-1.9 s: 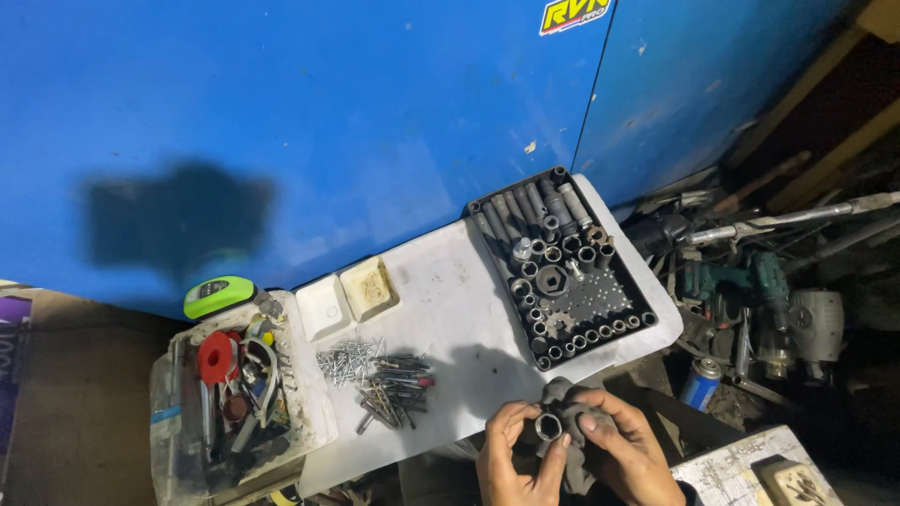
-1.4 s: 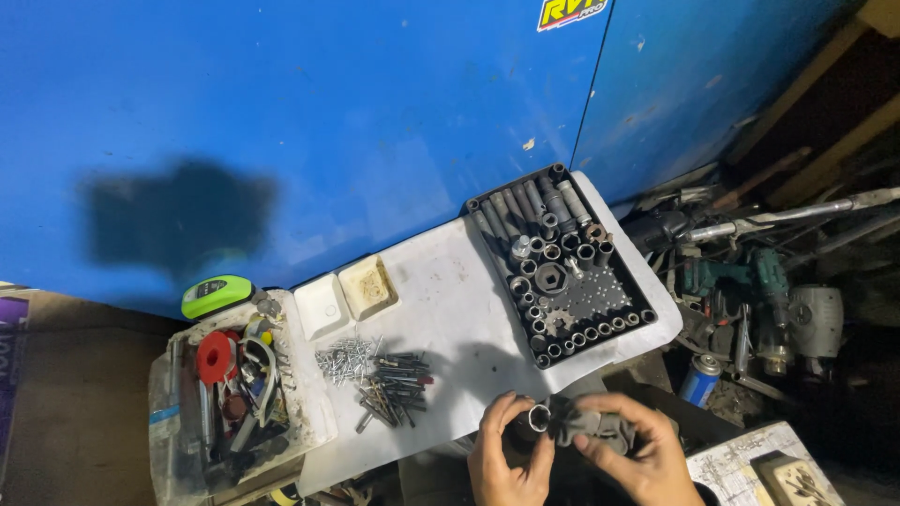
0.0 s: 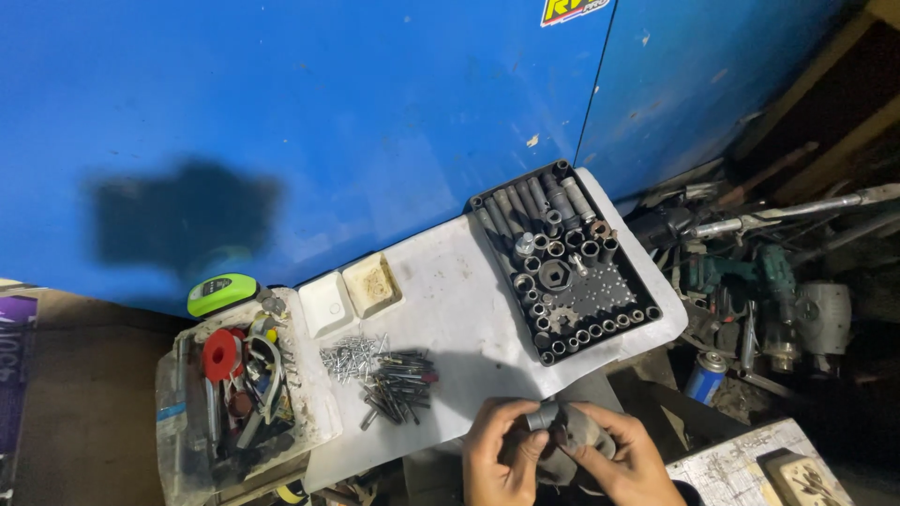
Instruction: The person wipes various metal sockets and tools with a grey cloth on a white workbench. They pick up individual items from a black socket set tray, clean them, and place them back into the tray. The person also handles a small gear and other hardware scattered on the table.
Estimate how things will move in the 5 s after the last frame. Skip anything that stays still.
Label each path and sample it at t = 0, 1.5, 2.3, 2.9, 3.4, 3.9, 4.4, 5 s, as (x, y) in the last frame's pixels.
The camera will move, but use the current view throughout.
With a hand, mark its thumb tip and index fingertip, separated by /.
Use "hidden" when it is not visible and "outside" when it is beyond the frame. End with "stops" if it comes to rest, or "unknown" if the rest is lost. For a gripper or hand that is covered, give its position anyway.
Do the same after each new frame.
grey cloth: (577, 440) (577, 442) (582, 460) (520, 429) (525, 443) (537, 448) (585, 477) (552, 353)
short steel socket: (543, 416) (538, 425) (510, 415) hidden hidden hidden hidden hidden
left hand: (545, 433)/(537, 410) (542, 426)/(527, 448) (496, 454)/(503, 417) (517, 455)/(513, 423) (523, 441)/(524, 433) (534, 451)/(531, 442) (582, 505)/(578, 488) (518, 337)/(526, 318)
right hand: (566, 449)/(559, 420) (569, 458)/(566, 458) (599, 481)/(568, 446) (515, 433)/(520, 406) (543, 414)/(537, 425) (549, 417)/(543, 432) (607, 445)/(590, 453) (562, 323)/(547, 320)

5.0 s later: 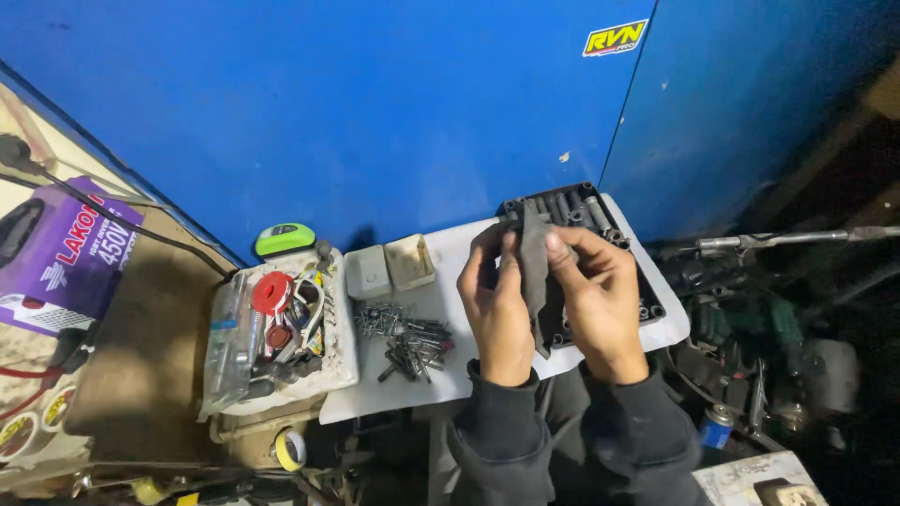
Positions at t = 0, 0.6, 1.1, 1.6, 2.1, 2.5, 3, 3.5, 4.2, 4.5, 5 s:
grey cloth: (536, 267) (530, 319) (576, 359) (558, 363) (544, 364) (531, 374) (522, 361) (525, 387) (523, 383) (522, 381) (523, 373)
short steel socket: hidden (481, 291) (489, 349) (499, 353) (504, 361) (508, 367) (504, 371) (508, 366) (503, 356) (501, 353) (498, 348)
left hand: (511, 244)/(518, 235) (480, 298)/(491, 284) (469, 340)/(500, 338) (509, 372)/(499, 345) (512, 378)/(505, 351) (517, 384)/(514, 365) (513, 388)/(504, 361) (524, 382)/(510, 354) (510, 372)/(506, 349) (507, 366)/(503, 346) (499, 364)/(495, 335)
right hand: (545, 249)/(535, 248) (527, 324)/(548, 272) (566, 343)/(571, 331) (552, 367)/(543, 347) (528, 376)/(526, 344) (535, 351)/(527, 348) (523, 349)/(519, 344) (524, 347)/(520, 350) (523, 362)/(510, 344) (519, 367)/(510, 348) (517, 367)/(512, 342)

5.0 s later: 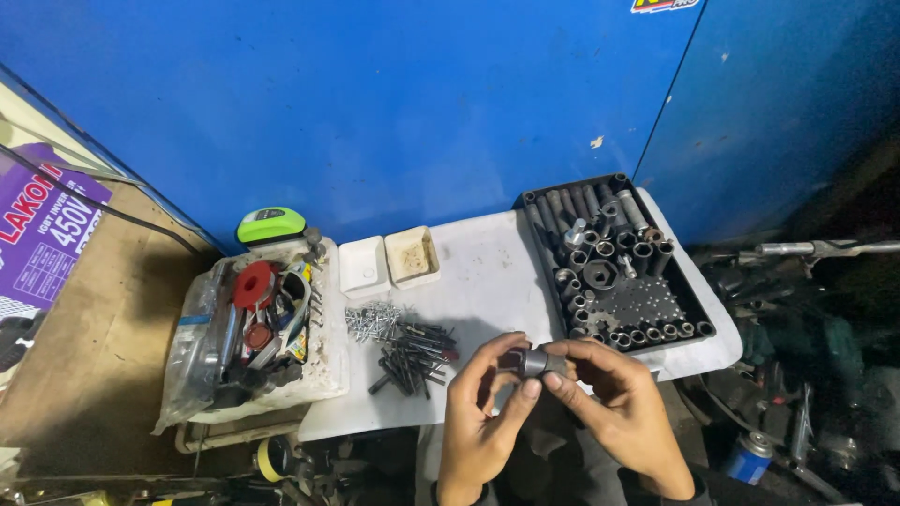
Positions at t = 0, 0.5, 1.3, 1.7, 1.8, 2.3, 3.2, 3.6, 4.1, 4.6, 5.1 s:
grey cloth: (555, 394) (553, 390) (546, 377) (547, 377) (547, 377) (548, 378) (545, 381) (545, 381) (544, 390) (543, 396) (531, 401)
short steel socket: (532, 363) (540, 364) (530, 366) (534, 366) (534, 366) (535, 365) (533, 364) (534, 364) (527, 364) (512, 368) (514, 373)
left hand: (533, 383)/(528, 346) (531, 385)/(533, 351) (529, 374)/(527, 358) (535, 382)/(530, 357) (537, 383)/(532, 354) (532, 389)/(535, 358) (530, 381)/(526, 356) (532, 382)/(533, 355) (532, 382)/(531, 348) (519, 383)/(518, 353) (518, 382)/(527, 367)
right hand: (549, 385)/(544, 355) (552, 384)/(548, 354) (546, 394)/(551, 350) (550, 394)/(560, 341) (550, 393)/(560, 341) (548, 391)/(556, 346) (548, 396)/(560, 341) (548, 395)/(561, 339) (550, 395)/(548, 363) (571, 371)/(567, 359) (532, 415)/(535, 345)

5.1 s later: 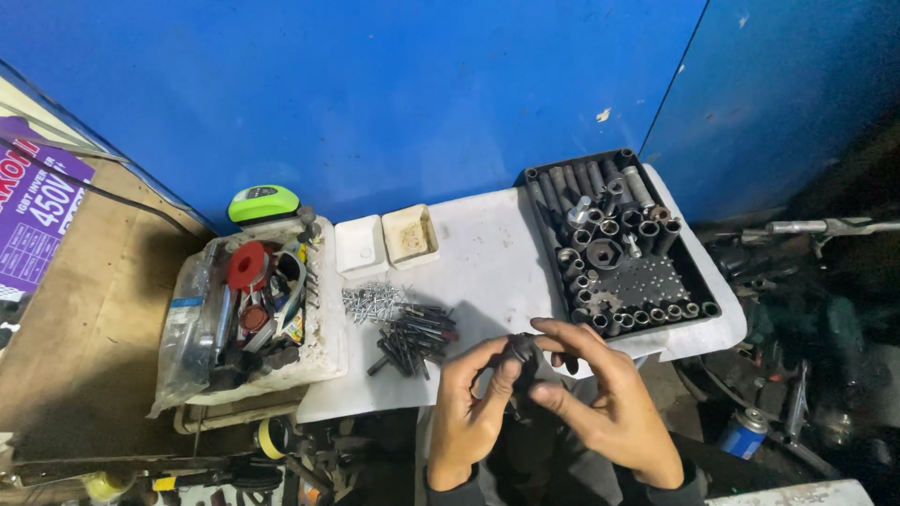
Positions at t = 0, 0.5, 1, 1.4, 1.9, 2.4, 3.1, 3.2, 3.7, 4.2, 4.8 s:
grey cloth: (532, 382) (531, 380) (523, 355) (525, 384) (522, 391) (534, 384) (538, 381) (541, 381) (531, 401) (556, 374) (538, 365)
short steel socket: (515, 354) (514, 366) (497, 351) (501, 353) (499, 353) (497, 353) (495, 355) (496, 357) (504, 348) (462, 345) (495, 350)
left hand: (519, 363)/(528, 348) (520, 365)/(509, 322) (516, 367)/(506, 331) (514, 355)/(514, 345) (514, 358)/(510, 339) (504, 364)/(499, 344) (497, 355)/(500, 346) (498, 359)/(503, 348) (527, 366)/(515, 334) (492, 349)/(468, 330) (515, 366)/(501, 338)
right hand: (533, 396)/(536, 326) (523, 407)/(527, 315) (531, 404)/(545, 292) (532, 372)/(528, 334) (530, 373)/(527, 357) (527, 383)/(514, 360) (526, 375)/(515, 357) (526, 374)/(524, 355) (533, 363)/(530, 340) (556, 352)/(540, 333) (519, 372)/(519, 343)

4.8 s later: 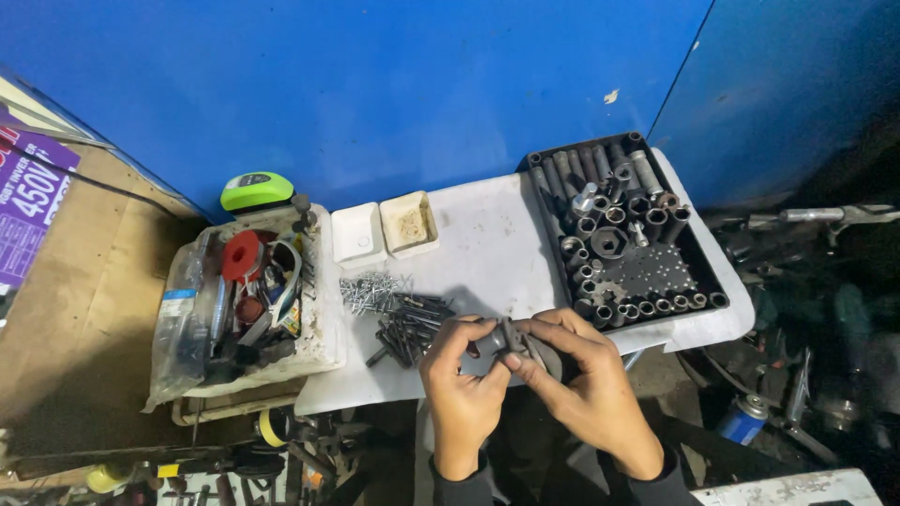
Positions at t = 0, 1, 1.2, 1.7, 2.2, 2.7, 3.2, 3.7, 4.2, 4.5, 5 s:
grey cloth: (534, 357) (538, 394) (528, 356) (490, 330) (490, 330) (491, 329) (494, 332) (495, 329) (497, 331) (526, 383) (548, 396)
short steel socket: (489, 342) (549, 334) (618, 300) (644, 263) (632, 263) (624, 264) (622, 264) hidden hidden hidden hidden
left hand: (510, 357)/(496, 329) (532, 390)/(542, 377) (504, 366)/(513, 349) (466, 341)/(469, 323) (466, 343)/(470, 323) (468, 342)/(473, 325) (472, 341)/(475, 323) (472, 341)/(475, 324) (475, 341)/(477, 324) (506, 381)/(508, 368) (518, 391)/(525, 375)
right hand: (514, 364)/(514, 335) (549, 362)/(545, 320) (611, 328)/(604, 281) (643, 284)/(651, 249) (628, 287)/(624, 260) (623, 287)/(623, 259) (618, 284)/(621, 260) (656, 289)/(653, 276) (662, 295)/(646, 287) (651, 292)/(650, 279) (583, 400)/(584, 400)

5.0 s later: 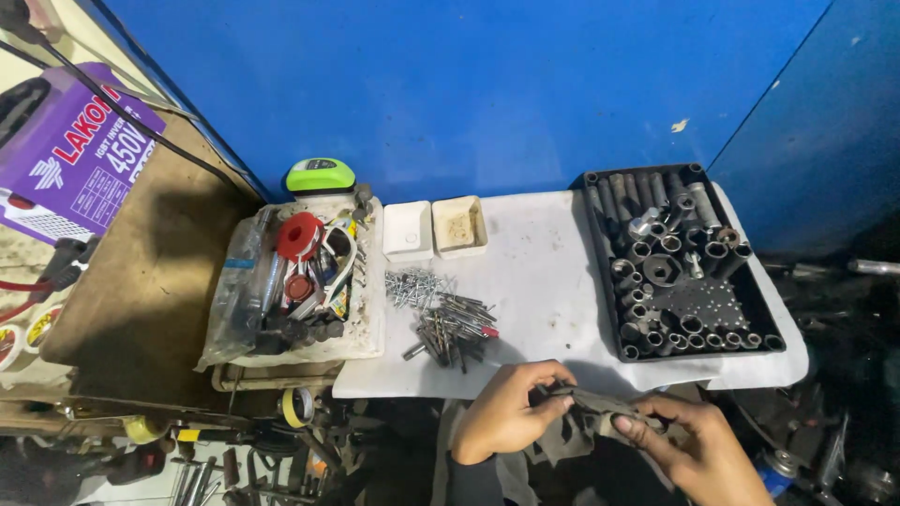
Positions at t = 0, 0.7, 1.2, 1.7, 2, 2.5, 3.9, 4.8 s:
grey cloth: (591, 419) (579, 383) (555, 343) stops
left hand: (564, 409)/(572, 394) (554, 369)/(552, 357) (550, 351)/(541, 338) stops
right hand: (625, 429)/(624, 429) (623, 434)/(630, 398) (681, 309)/(676, 289) (669, 327)/(652, 290) (659, 328)/(669, 315) (650, 344)/(673, 330) (625, 293)/(634, 276) (690, 320)/(688, 293)

